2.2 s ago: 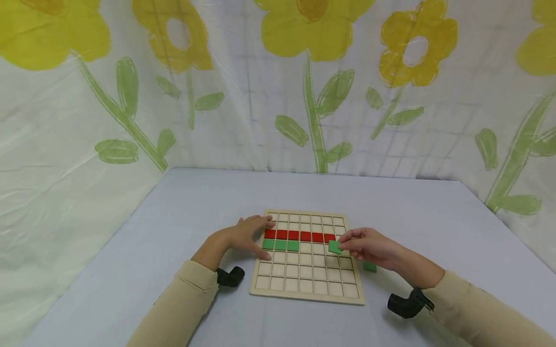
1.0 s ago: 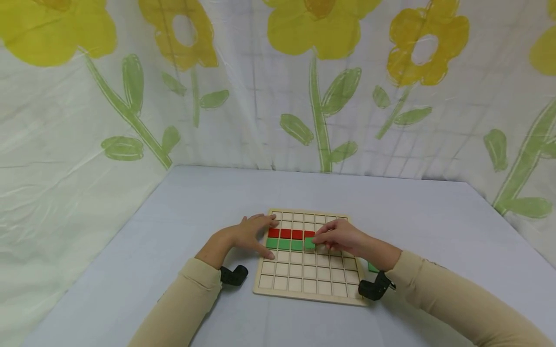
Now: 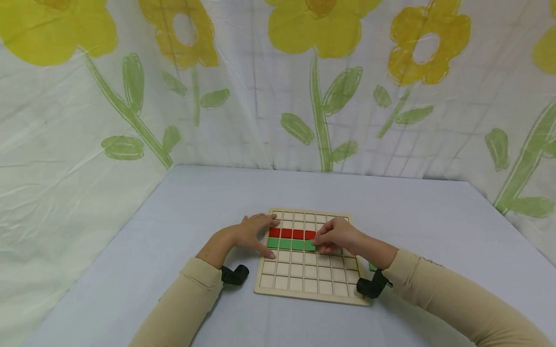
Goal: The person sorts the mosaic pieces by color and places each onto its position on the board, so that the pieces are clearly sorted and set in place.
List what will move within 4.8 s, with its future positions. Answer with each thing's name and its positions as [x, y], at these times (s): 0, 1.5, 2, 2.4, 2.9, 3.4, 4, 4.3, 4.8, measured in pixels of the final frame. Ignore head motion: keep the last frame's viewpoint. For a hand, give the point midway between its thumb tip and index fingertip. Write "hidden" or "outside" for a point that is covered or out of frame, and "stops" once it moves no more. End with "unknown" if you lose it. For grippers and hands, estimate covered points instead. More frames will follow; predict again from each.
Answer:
right hand: [310, 243] [314, 240] [325, 249] [337, 251] [354, 254] [366, 258] [376, 260] stops

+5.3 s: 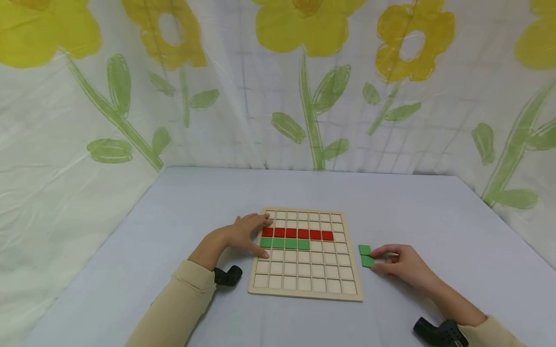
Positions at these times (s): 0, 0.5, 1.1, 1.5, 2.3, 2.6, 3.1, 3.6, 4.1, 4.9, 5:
green square mosaic tile: [367, 261] [368, 262] [367, 258] [362, 254] [341, 243] [332, 238] [320, 236] [318, 240] [317, 237] [316, 242] [316, 243]
right hand: [367, 261] [367, 263] [365, 259] [361, 254] [339, 244] [331, 239] [320, 237] [317, 241] [315, 236] [315, 243] [315, 244]

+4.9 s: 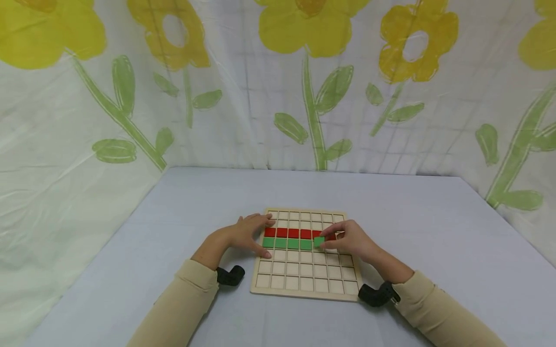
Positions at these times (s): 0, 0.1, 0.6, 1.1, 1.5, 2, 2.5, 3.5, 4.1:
right hand: [317, 243] [317, 244] [317, 246] [318, 242] [332, 238] [354, 237] [364, 241] [367, 250] [366, 252]

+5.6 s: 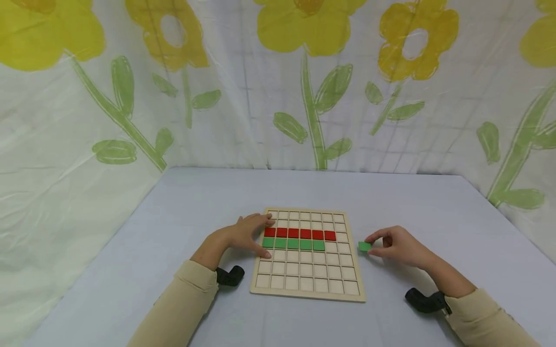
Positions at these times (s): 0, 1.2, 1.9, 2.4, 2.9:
green square mosaic tile: [364, 247] [341, 243] [332, 244] [330, 246] hidden
right hand: [364, 250] [339, 244] [329, 246] [328, 246] unknown

